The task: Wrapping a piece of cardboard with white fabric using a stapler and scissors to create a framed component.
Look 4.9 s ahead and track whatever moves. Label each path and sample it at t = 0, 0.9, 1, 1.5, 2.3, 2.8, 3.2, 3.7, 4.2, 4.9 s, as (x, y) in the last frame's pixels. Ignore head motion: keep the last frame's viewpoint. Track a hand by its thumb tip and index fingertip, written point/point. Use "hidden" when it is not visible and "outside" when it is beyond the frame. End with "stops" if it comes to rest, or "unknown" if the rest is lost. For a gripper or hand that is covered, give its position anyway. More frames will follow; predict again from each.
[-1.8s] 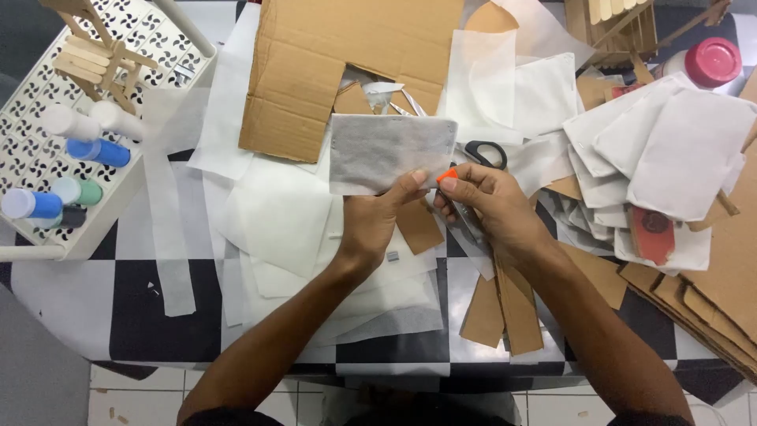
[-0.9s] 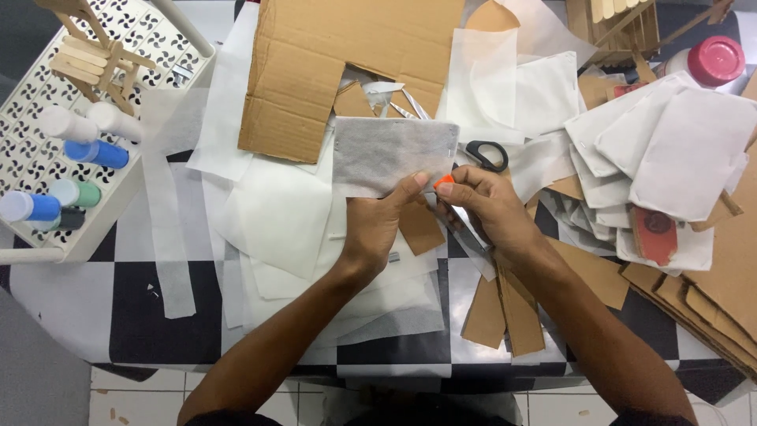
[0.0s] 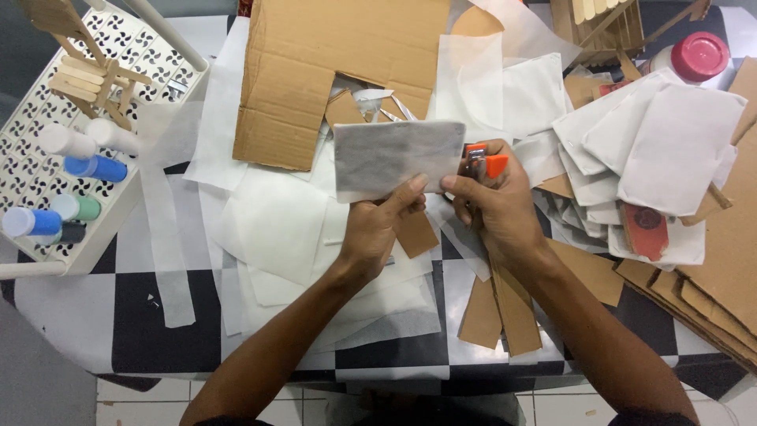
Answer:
fabric-wrapped cardboard rectangle: (399, 160) (436, 123) (436, 121) (432, 120) (442, 127) (432, 121) (435, 124) (430, 121) (421, 137) (391, 127)
orange and metal stapler: (480, 178) (470, 183) (473, 181) (473, 180) (478, 181) (478, 179) (484, 178) (484, 179) (479, 183) (460, 183)
left hand: (420, 184)/(418, 178) (415, 164)/(415, 160) (416, 170)/(415, 161) (417, 171)/(416, 168) (419, 174)/(423, 176) (421, 179)/(418, 166) (425, 183)/(422, 173) (432, 180)/(421, 165) (435, 193)/(418, 158) (423, 175)/(406, 149)
right hand: (444, 180)/(465, 155) (434, 186)/(457, 165) (436, 186)/(458, 165) (433, 187)/(454, 166) (435, 187)/(464, 167) (434, 186)/(460, 165) (438, 184)/(467, 160) (435, 190)/(463, 160) (438, 194)/(464, 156) (426, 200)/(447, 166)

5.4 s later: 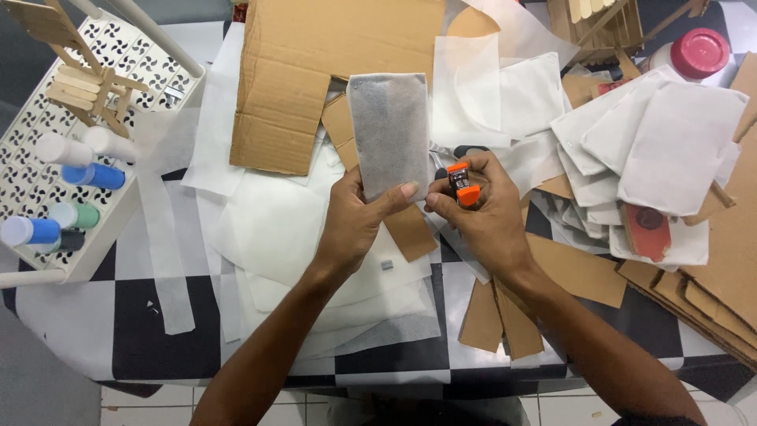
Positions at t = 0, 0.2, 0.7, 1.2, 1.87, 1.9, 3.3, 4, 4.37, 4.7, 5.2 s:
fabric-wrapped cardboard rectangle: (390, 137) (389, 138) (387, 142) (388, 145) (395, 148) (395, 148) (424, 151) (440, 144) (434, 150) (403, 131) (418, 152)
orange and metal stapler: (462, 188) (457, 189) (448, 227) (448, 229) (448, 230) (448, 230) (481, 179) (484, 186) (474, 196) (454, 206) (457, 218)
left hand: (423, 183)/(409, 163) (421, 184)/(407, 166) (422, 186)/(404, 177) (418, 189)/(403, 184) (419, 196)/(403, 197) (419, 196)/(403, 197) (416, 186)/(420, 181) (432, 191)/(420, 171) (431, 187)/(422, 178) (405, 170)/(395, 170) (427, 190)/(413, 182)
right hand: (426, 197)/(449, 170) (425, 203)/(445, 173) (424, 186)/(413, 202) (428, 189)/(423, 212) (426, 190)/(419, 213) (426, 190)/(418, 213) (443, 182)/(464, 159) (447, 181)/(477, 161) (435, 193)/(465, 179) (446, 181)/(432, 182) (437, 181)/(437, 204)

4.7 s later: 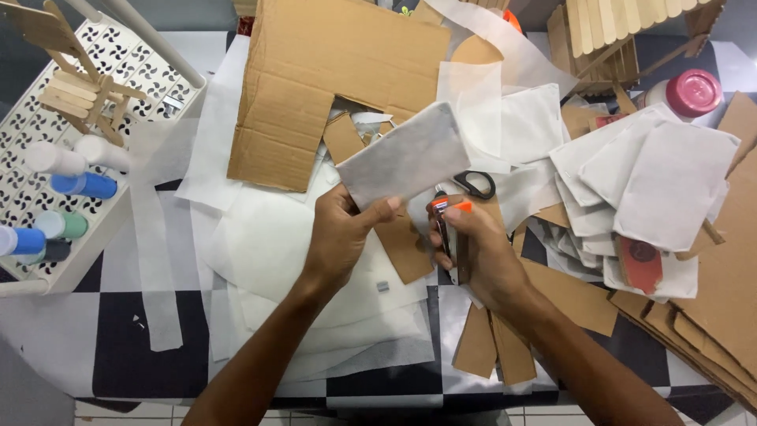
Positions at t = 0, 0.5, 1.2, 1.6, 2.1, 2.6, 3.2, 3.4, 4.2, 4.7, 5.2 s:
fabric-wrapped cardboard rectangle: (403, 159) (418, 181) (416, 185) (417, 186) (418, 188) (420, 189) (412, 171) (402, 162) (401, 177) (300, 161) (200, 105)
orange and metal stapler: (451, 234) (455, 247) (455, 249) (455, 250) (456, 252) (459, 252) (452, 237) (458, 226) (483, 210) (421, 252) (432, 248)
left hand: (404, 198)/(393, 195) (425, 220)/(411, 210) (424, 221)/(409, 214) (426, 222)/(411, 215) (422, 225)/(408, 218) (428, 226)/(413, 219) (416, 207)/(403, 199) (400, 198)/(391, 178) (395, 192)/(390, 164) (274, 150)/(275, 131) (159, 95)/(181, 72)
right hand: (444, 210)/(430, 208) (435, 209)/(434, 230) (433, 206)/(434, 231) (431, 208)/(433, 235) (436, 204)/(437, 239) (430, 207)/(435, 241) (448, 199)/(432, 222) (469, 193)/(434, 198) (445, 215)/(467, 193) (399, 268)/(402, 234) (467, 142)/(492, 106)

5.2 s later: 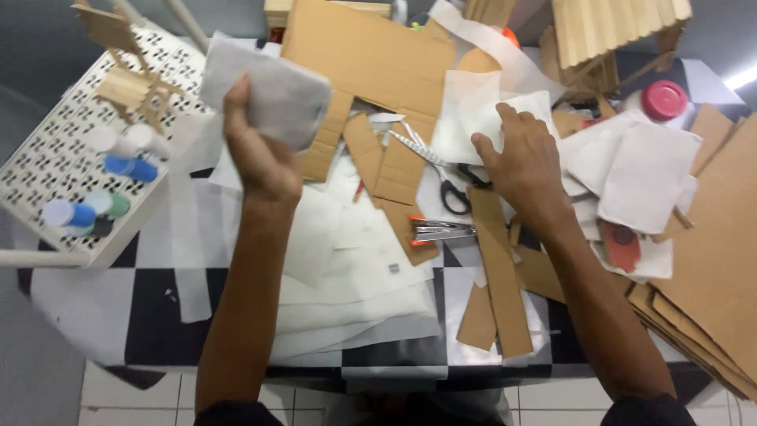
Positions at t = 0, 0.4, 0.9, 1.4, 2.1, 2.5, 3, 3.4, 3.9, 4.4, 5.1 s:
fabric-wrapped cardboard rectangle: (266, 92) (163, 101) (179, 90) (244, 102) (308, 120) (329, 127) (328, 122) (339, 120) (359, 136) (360, 141) (357, 143)
white fabric piece with curved edge: (305, 231) (305, 231) (305, 231) (369, 215) (384, 203) stops
rectangular white fabric sheet: (468, 114) (468, 114) (468, 114) (468, 114) (468, 114) (484, 118) (576, 63) (690, 79) (631, 50) (492, 217) (492, 217)
left hand: (241, 81)/(251, 65) (123, 86)/(144, 69) (145, 85)/(159, 63) (227, 80)/(232, 76) (304, 96)/(306, 102) (325, 104)/(315, 92) (324, 101)/(320, 91) (339, 106)/(332, 97) (363, 124)/(365, 123) (363, 119)/(366, 132) (358, 119)/(360, 128)
right hand: (478, 137)/(500, 107) (436, 155)/(446, 133) (316, 256)/(308, 250) (395, 169)/(386, 155) (473, 143)/(497, 94) (506, 115)/(524, 71) (605, 73)/(630, 51) (719, 50)/(744, 44) (676, 53)/(697, 60) (528, 103)/(530, 87) (516, 95)/(521, 94)

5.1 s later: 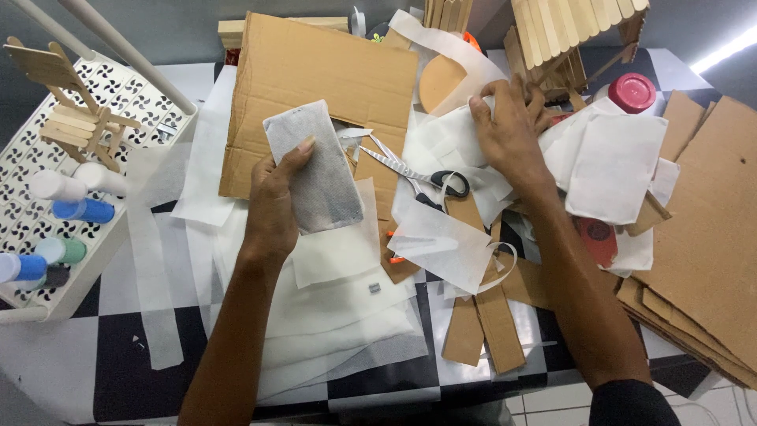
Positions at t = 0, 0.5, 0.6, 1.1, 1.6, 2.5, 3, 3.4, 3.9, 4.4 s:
fabric-wrapped cardboard rectangle: (312, 168) (316, 166) (315, 166) (329, 174) (371, 235) (345, 188) (281, 146) (287, 154) (263, 147) (256, 154)
black-handled scissors: (412, 175) (412, 175) (412, 175) (412, 175) (412, 175) (412, 175) (412, 175) (419, 184) (482, 155) (483, 200)
long irregular white fabric offcut: (479, 73) (480, 57) (499, 51) (549, 77) (531, 175) (490, 100) (368, 106) (377, 129) (367, 93) (323, 113)
left hand: (311, 144)/(314, 153) (314, 143)/(321, 153) (314, 143)/(321, 149) (330, 157)/(336, 163) (357, 223)/(380, 208) (318, 184)/(353, 169) (267, 133)/(288, 149) (268, 134)/(292, 143) (220, 141)/(254, 106) (211, 144)/(247, 101)
right hand: (477, 101)/(482, 99) (509, 68)/(503, 55) (543, 58)/(539, 31) (642, 62)/(674, 57) (671, 65)/(698, 83) (550, 77)/(580, 58) (435, 179)/(427, 165) (436, 211)/(434, 179) (485, 178)/(479, 148) (477, 217)/(466, 186)

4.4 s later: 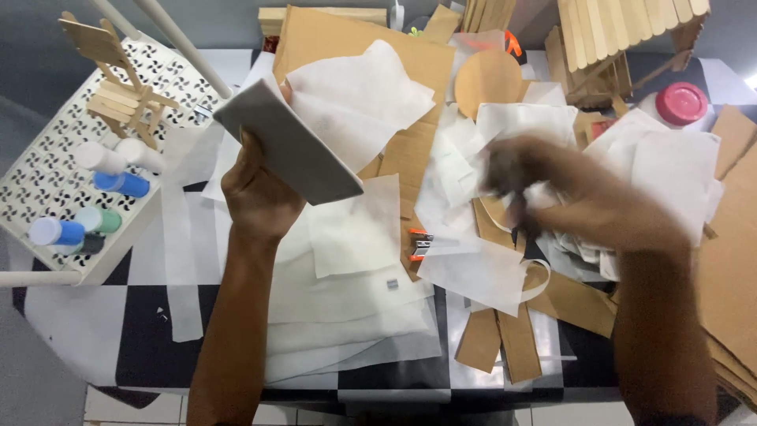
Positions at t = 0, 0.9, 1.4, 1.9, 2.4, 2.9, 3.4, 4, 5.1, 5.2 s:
fabric-wrapped cardboard rectangle: (289, 141) (290, 150) (291, 150) (291, 146) (301, 151) (312, 153) (321, 156) (327, 156) stops
black-handled scissors: (516, 204) (371, 208) (368, 202) (375, 199) (375, 196) (381, 193) (394, 194) (412, 200) stops
long irregular white fabric offcut: (357, 104) (356, 115) (358, 113) (359, 110) (369, 115) (383, 116) (389, 119) (393, 116) stops
left hand: (247, 128)/(284, 88) (245, 135)/(272, 134) (243, 134)/(276, 131) (249, 132)/(277, 129) (260, 133)/(285, 133) (276, 139)/(304, 136) (282, 139)/(312, 140) (288, 139)/(321, 136) (297, 144)/(326, 139) (297, 143)/(328, 137)
right hand: (507, 221)/(499, 188) (405, 249)/(384, 208) (400, 249)/(379, 207) (407, 239)/(386, 199) (403, 232)/(387, 193) stops

